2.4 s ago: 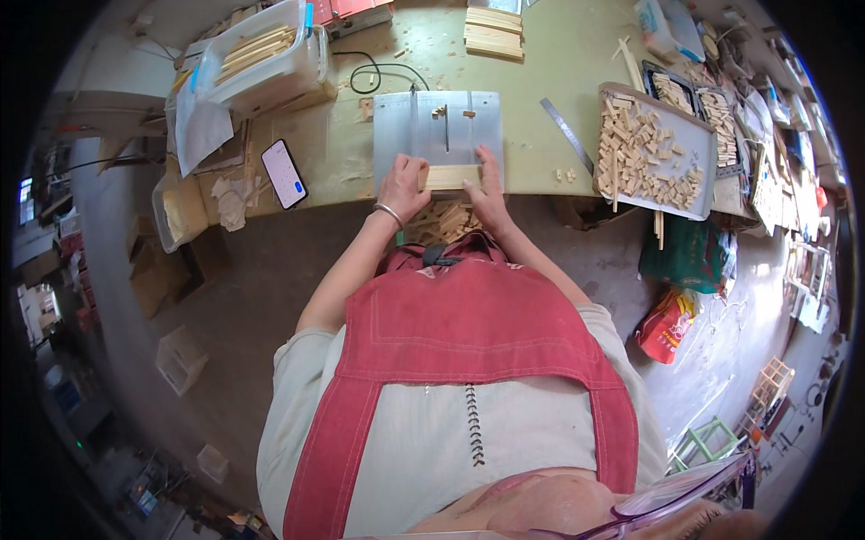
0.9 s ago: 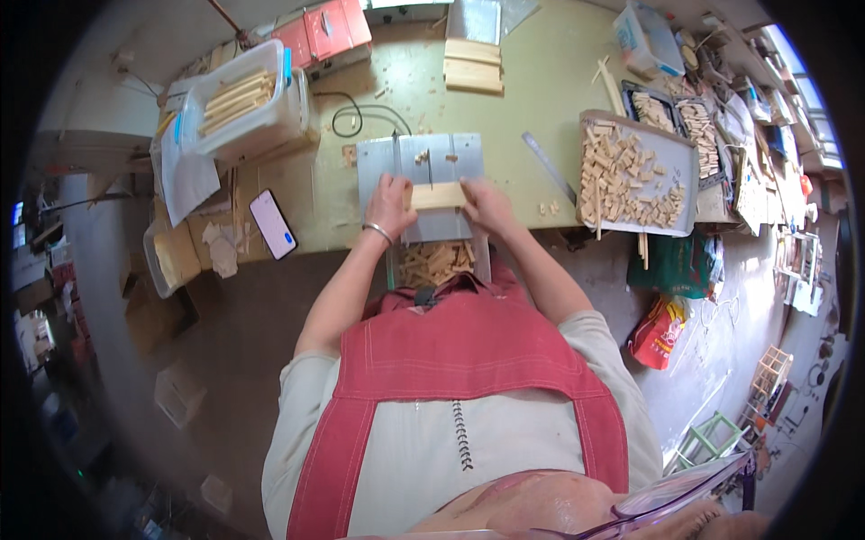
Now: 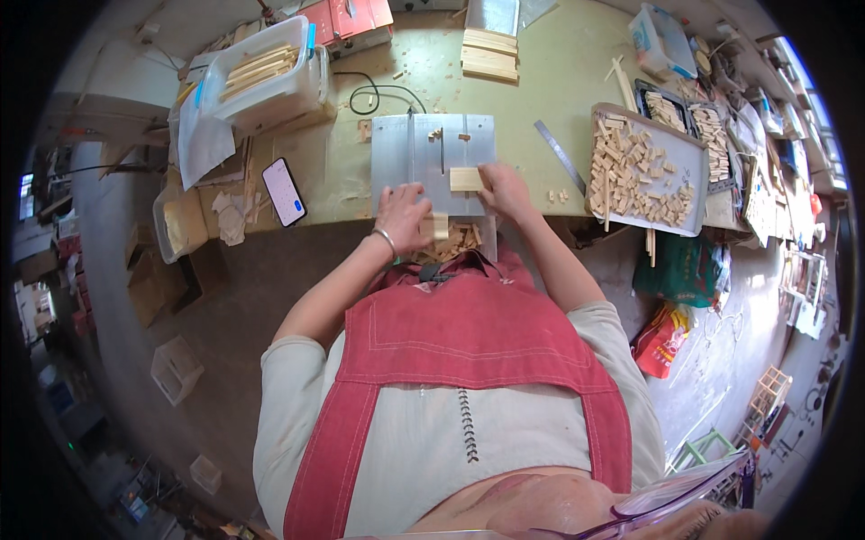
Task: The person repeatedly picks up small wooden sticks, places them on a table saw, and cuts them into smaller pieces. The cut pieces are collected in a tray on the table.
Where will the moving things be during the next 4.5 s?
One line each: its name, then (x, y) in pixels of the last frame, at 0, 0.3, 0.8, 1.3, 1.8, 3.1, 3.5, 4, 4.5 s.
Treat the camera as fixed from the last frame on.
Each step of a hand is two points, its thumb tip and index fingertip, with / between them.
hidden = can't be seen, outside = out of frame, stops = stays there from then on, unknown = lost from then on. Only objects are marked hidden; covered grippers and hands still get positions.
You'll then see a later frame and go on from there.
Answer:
bundle of wooden sticks: (464, 180) (437, 198) (439, 193) (438, 174) (436, 154) (655, 193) hidden hidden hidden
left hand: (425, 234)/(425, 211) (424, 209)/(424, 186) (421, 206)/(421, 185) (421, 184)/(421, 165) (418, 168)/(419, 146) (331, 262)/(325, 246) (339, 264)/(332, 249) (336, 296)/(328, 282) (335, 304)/(326, 292)
right hand: (480, 190)/(479, 169) (450, 207)/(451, 191) (455, 206)/(455, 182) (454, 185)/(453, 164) (452, 160)/(457, 145) (648, 190)/(659, 199) (637, 145)/(638, 149) (500, 88)/(499, 74) (500, 84)/(496, 72)

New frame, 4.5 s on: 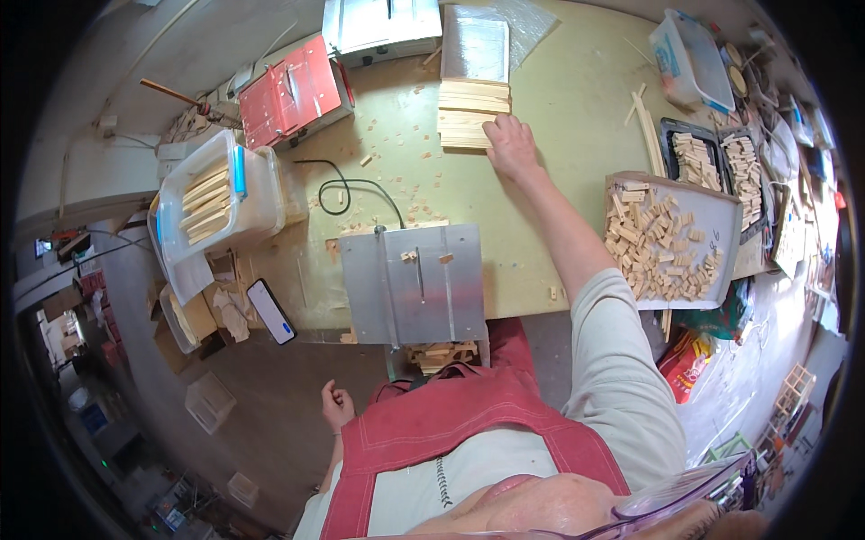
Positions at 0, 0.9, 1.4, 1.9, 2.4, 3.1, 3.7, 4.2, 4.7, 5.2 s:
bundle of wooden sticks: (469, 139) (469, 139) (469, 139) (468, 139) (498, 175) (425, 325) stops
left hand: (342, 392)/(333, 381) (347, 392)/(336, 380) (349, 394)/(337, 381) (349, 394)/(337, 382) (348, 383)/(338, 371) (416, 322)/(410, 297) (408, 318)/(405, 296) (409, 318)/(404, 297) (407, 330)/(405, 318) (410, 317)/(407, 298)
right hand: (493, 147)/(487, 132) (491, 149)/(487, 132) (487, 150)/(484, 130) (489, 150)/(486, 130) (513, 193)/(523, 171) (454, 312)/(447, 292) (450, 311)/(453, 284) (445, 321)/(454, 288) (436, 334)/(442, 294) unknown

